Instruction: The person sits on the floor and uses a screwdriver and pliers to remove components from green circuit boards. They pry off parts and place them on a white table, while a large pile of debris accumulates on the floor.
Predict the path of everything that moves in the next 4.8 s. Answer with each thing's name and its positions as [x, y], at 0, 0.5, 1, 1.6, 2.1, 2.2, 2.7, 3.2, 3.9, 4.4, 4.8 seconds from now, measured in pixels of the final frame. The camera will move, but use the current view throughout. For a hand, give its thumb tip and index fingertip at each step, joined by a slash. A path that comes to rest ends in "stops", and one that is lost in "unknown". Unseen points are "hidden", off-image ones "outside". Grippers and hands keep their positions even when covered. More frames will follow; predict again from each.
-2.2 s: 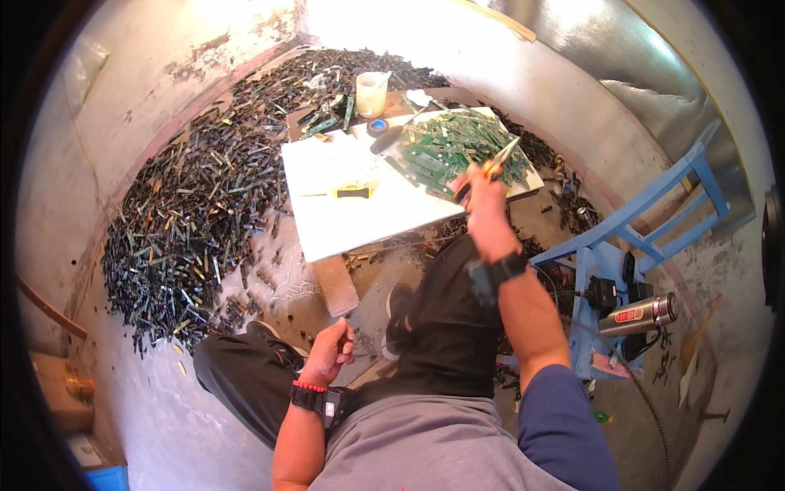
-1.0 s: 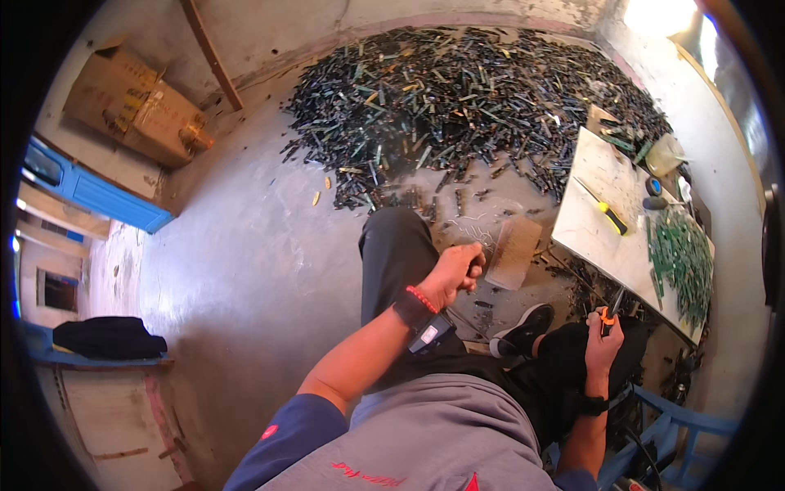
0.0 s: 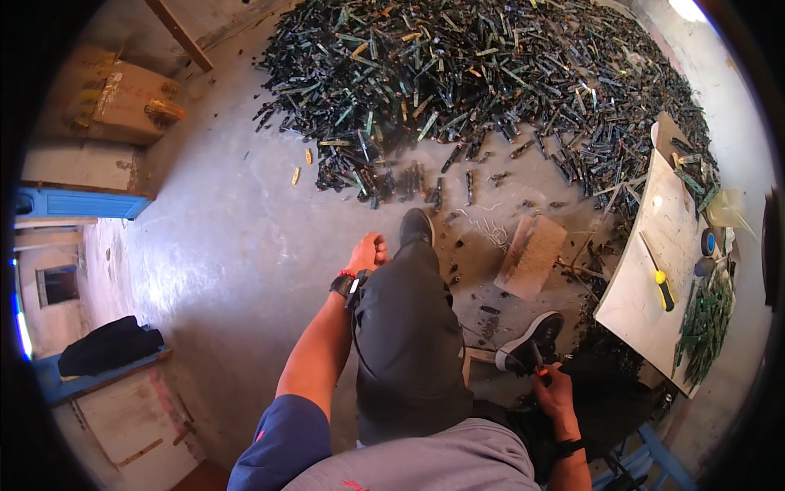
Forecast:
orange-and-black needle-nose pliers: [541, 369] [539, 370] [532, 374] [532, 377] [531, 376] [530, 377] [526, 368] [515, 365] [610, 345] [604, 349] [605, 355]
narrow circuit board in black casing: [438, 194] [438, 194] [438, 194] [438, 194] [436, 192] [436, 192] [430, 193] [522, 131] [575, 372] [565, 383] [567, 382]
left hand: [378, 232]/[382, 240] [420, 213]/[423, 222] [427, 213]/[424, 224] [437, 202]/[424, 212] [440, 209]/[423, 214] [438, 210]/[423, 214] [436, 201]/[433, 217] [510, 151]/[496, 170] [549, 366]/[543, 379] [545, 367]/[536, 385] [547, 371]/[546, 381]
right hand: [536, 378]/[540, 370] [527, 376]/[531, 374] [524, 382]/[526, 382] [523, 385]/[525, 385] [522, 385]/[525, 387] [521, 385]/[524, 387] [519, 381]/[523, 375] [511, 379]/[512, 371] [593, 347]/[590, 343] [583, 353]/[586, 342] [582, 360]/[590, 345]

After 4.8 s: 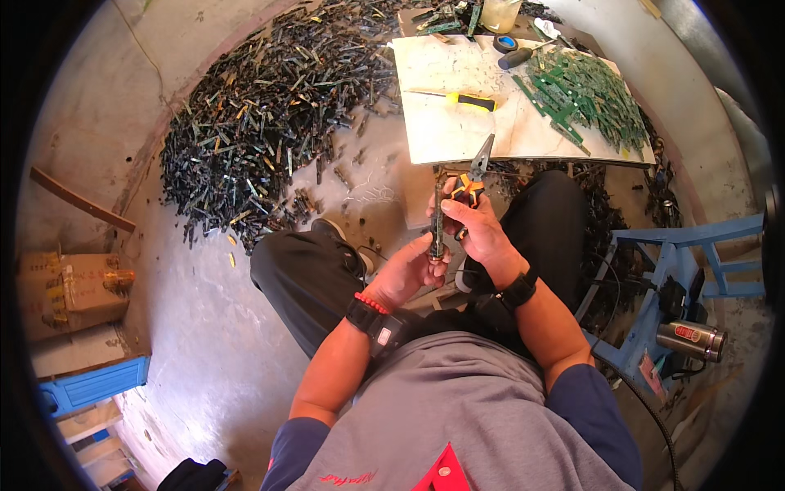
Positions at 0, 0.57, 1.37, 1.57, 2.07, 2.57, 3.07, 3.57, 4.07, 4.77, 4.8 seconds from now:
orange-and-black needle-nose pliers: [469, 185] [485, 178] [494, 181] [492, 183] [483, 193] [482, 193] [481, 194] [484, 193] [485, 209] [448, 268] [448, 268]
left hand: [425, 233]/[446, 246] [434, 233]/[434, 252] [421, 225]/[433, 248] [420, 223]/[433, 248] [436, 231]/[445, 256] [436, 231]/[445, 255] [441, 234]/[452, 258] [430, 229]/[445, 251] [415, 218]/[431, 240] stops
right hand: [448, 204]/[448, 190] [456, 189]/[460, 185] [474, 185]/[472, 181] [473, 186]/[470, 184] [457, 202]/[461, 197] [455, 205]/[460, 201] [456, 204]/[461, 200] [461, 200]/[460, 199] [474, 219]/[466, 226] [447, 282]/[436, 289] [447, 282]/[436, 289]

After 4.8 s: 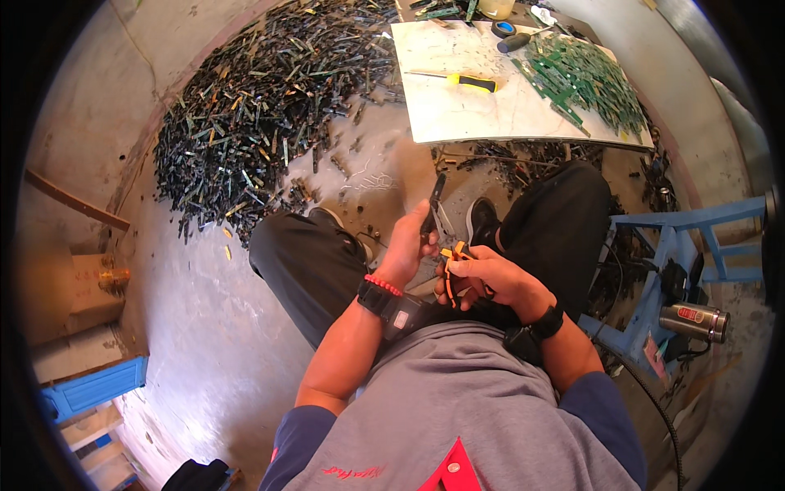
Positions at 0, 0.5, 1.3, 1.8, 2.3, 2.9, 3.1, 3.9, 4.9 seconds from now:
orange-and-black needle-nose pliers: [453, 249] [455, 245] [457, 243] [458, 244] [470, 245] [468, 241] [463, 251] [472, 238] [474, 242]
left hand: [423, 201]/[435, 220] [424, 201]/[435, 220] [428, 201]/[437, 222] [424, 204]/[437, 224] [427, 204]/[440, 234] [424, 200]/[438, 232] [422, 198]/[438, 230] [426, 206]/[436, 236] [427, 208]/[434, 238]
right hand: [453, 263]/[440, 271] [456, 254]/[443, 269] [456, 251]/[443, 266] [451, 256]/[450, 269] [469, 258]/[466, 272] [467, 252]/[467, 262] [464, 258]/[456, 272] [471, 251]/[481, 250] [472, 256]/[482, 255]

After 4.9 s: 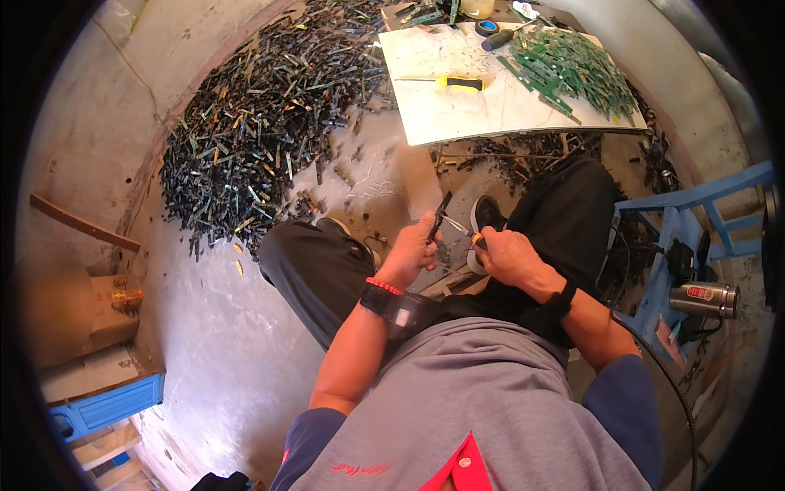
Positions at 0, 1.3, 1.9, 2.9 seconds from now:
left hand: [427, 208]/[437, 237] [432, 210]/[440, 239] [431, 212]/[438, 242] [414, 202]/[421, 229]

